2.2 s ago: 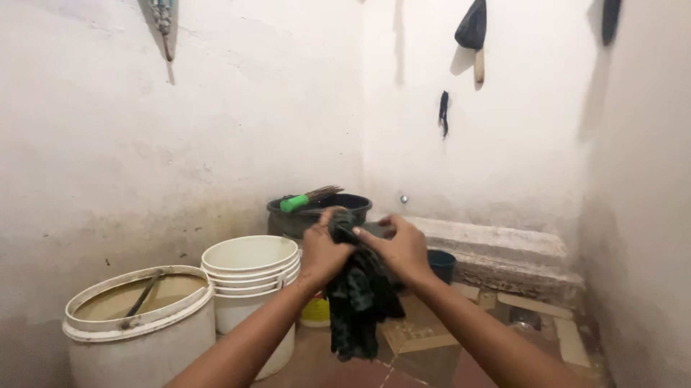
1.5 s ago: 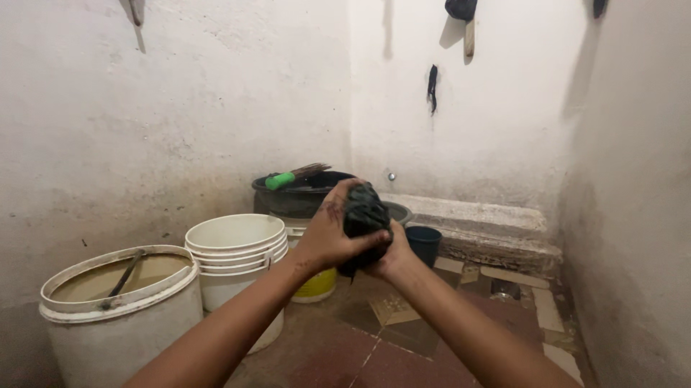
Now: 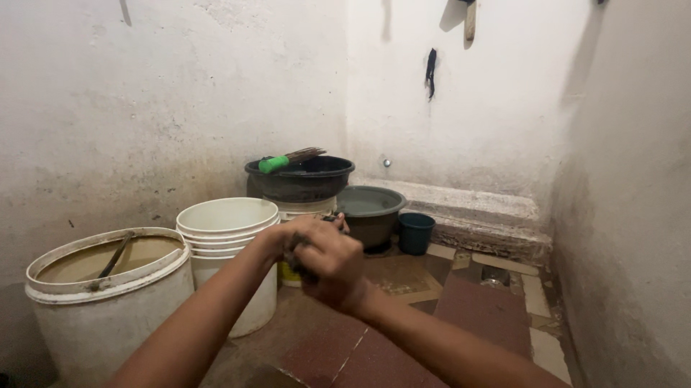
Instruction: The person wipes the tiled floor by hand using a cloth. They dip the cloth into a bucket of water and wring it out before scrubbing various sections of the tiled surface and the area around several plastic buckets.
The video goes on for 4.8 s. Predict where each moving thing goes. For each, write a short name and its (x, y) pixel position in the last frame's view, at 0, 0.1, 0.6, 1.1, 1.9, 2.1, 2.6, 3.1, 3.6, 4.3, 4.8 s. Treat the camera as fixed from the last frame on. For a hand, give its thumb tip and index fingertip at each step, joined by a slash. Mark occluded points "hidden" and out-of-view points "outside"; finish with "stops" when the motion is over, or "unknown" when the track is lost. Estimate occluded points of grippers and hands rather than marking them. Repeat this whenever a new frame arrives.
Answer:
dark green patterned cloth: (308, 250) (317, 249) (310, 323) (312, 351) (347, 268) (344, 258) (333, 201) (333, 116) (287, 111) (304, 138) (328, 127)
left hand: (340, 222)/(340, 237) (343, 230)/(345, 243) (343, 321)/(338, 326) (347, 331)/(341, 338) (324, 256)/(330, 235) (318, 265)/(330, 226) (321, 186)/(309, 190) (310, 121)/(299, 112) (278, 82)/(250, 66) (283, 102)/(275, 101) (304, 123)/(304, 87)
right hand: (294, 250)/(298, 251) (285, 270)/(295, 273) (269, 363)/(267, 356) (284, 385)/(284, 379) (365, 249)/(349, 254) (368, 240)/(347, 245) (355, 192)/(352, 199) (350, 98)/(352, 119) (314, 106)/(299, 111) (303, 118)/(299, 142) (303, 108)/(291, 140)

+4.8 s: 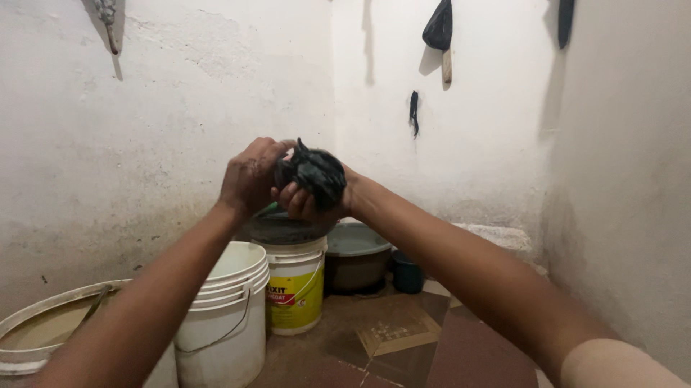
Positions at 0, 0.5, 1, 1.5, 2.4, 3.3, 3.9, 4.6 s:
dark green patterned cloth: (313, 175) (300, 222) (311, 205) (316, 221) (314, 164) (312, 178) (321, 179) (334, 212)
left hand: (290, 170)/(289, 137) (274, 198)/(287, 191) (297, 224)/(290, 216) (318, 249)/(307, 244) (289, 187)/(266, 134) (294, 176)/(277, 121) (295, 163)/(297, 131) (301, 205)/(301, 185)
right hand: (288, 157)/(276, 189) (288, 237)/(289, 240) (320, 207)/(326, 201) (319, 199)/(320, 194) (309, 170)/(307, 173) (312, 158)/(286, 183) (316, 153)/(290, 184) (319, 226)/(323, 228)

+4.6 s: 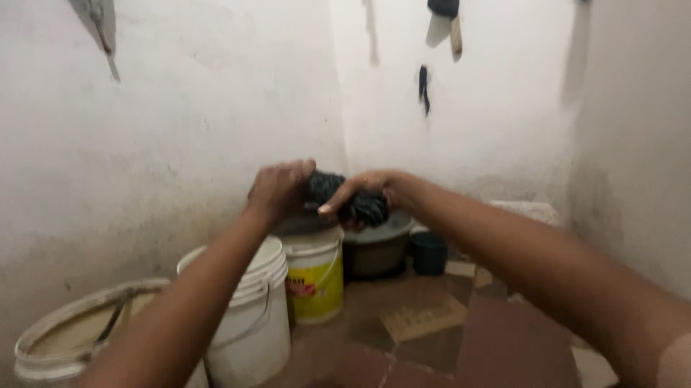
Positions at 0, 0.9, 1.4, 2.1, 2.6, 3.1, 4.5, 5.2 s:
dark green patterned cloth: (343, 197) hidden hidden (338, 313) outside outside outside outside

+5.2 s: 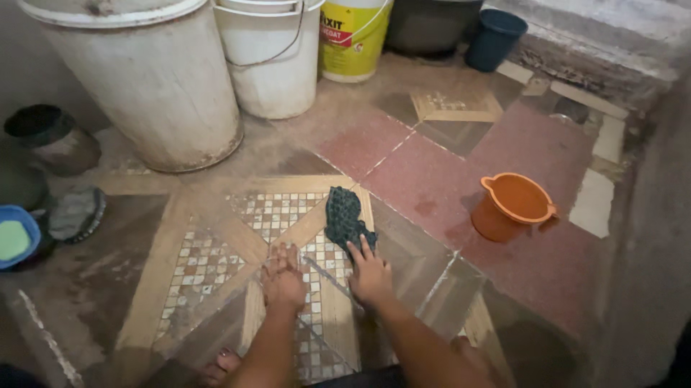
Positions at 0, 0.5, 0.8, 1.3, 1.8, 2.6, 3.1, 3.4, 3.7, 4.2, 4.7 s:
dark green patterned cloth: (345, 220) (343, 222) (348, 230) (323, 205) (332, 235) (333, 233) (279, 245) (276, 244) (328, 223) (456, 241) (333, 245)
left hand: (300, 271)/(290, 244) (299, 275)/(285, 246) (290, 279)/(279, 250) (291, 284)/(280, 253) (291, 284)/(278, 253) (297, 269)/(282, 242) (249, 250)/(236, 235) (253, 254)/(245, 238) (260, 273)/(252, 255) (271, 282)/(255, 261) (270, 278)/(256, 262)
right hand: (351, 273)/(350, 245) (342, 266)/(352, 238) (346, 268)/(359, 257) (340, 158)/(344, 151) (334, 291)/(334, 283) (325, 272)/(316, 242) (257, 294)/(262, 272) (270, 295)/(265, 280) (350, 255)/(337, 241) (412, 274)/(432, 248) (288, 301)/(287, 272)

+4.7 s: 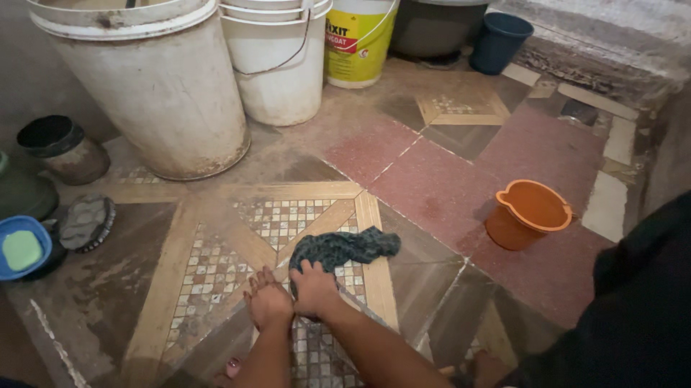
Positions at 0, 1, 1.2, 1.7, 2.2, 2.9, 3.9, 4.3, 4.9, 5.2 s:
dark green patterned cloth: (341, 249) (464, 248) (427, 249) (289, 246) (415, 211) (300, 248) (437, 230) (362, 253) (314, 245) (430, 229)
left hand: (277, 282)/(263, 266) (315, 303)/(272, 261) (316, 304)/(263, 265) (294, 287)/(243, 281) (311, 302)/(255, 266) (296, 291)/(242, 278) (309, 300)/(261, 261) (306, 294)/(262, 264) (308, 300)/(257, 265) (311, 301)/(260, 266)
right hand: (296, 305)/(295, 276) (403, 263)/(419, 251) (365, 255)/(368, 253) (267, 290)/(255, 286) (439, 246)/(430, 232) (267, 292)/(262, 285) (417, 269)/(421, 258) (301, 290)/(303, 278) (327, 277)/(308, 253) (439, 247)/(432, 231)

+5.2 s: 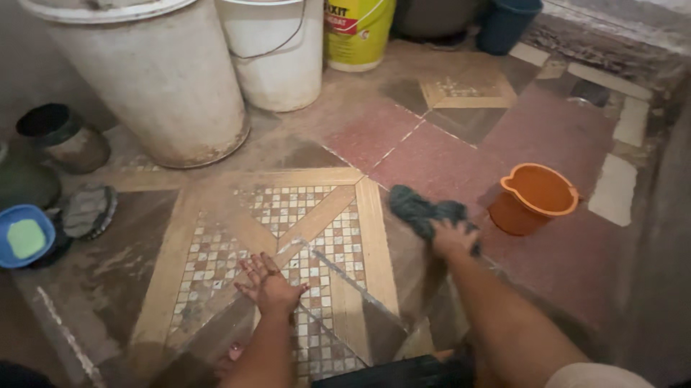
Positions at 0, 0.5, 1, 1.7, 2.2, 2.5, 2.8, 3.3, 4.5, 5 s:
dark green patterned cloth: (430, 216) (405, 237) (298, 241) (457, 223) (321, 246) (310, 245) (434, 220) (424, 233) (464, 242) (307, 262)
left hand: (311, 285)/(260, 252) (311, 286)/(265, 250) (301, 282)/(253, 256) (341, 266)/(345, 216) (319, 260)/(310, 220) (311, 268)/(309, 226) (317, 275)/(316, 230) (317, 271)/(312, 232) (310, 266)/(307, 232) (307, 234)/(299, 203)
right hand: (438, 233)/(432, 217) (369, 259)/(368, 233) (290, 282)/(277, 263) (448, 244)/(454, 227) (315, 287)/(305, 273) (322, 282)/(309, 263) (451, 236)/(446, 224) (390, 258)/(401, 240) (455, 262)/(468, 236) (320, 289)/(303, 282)

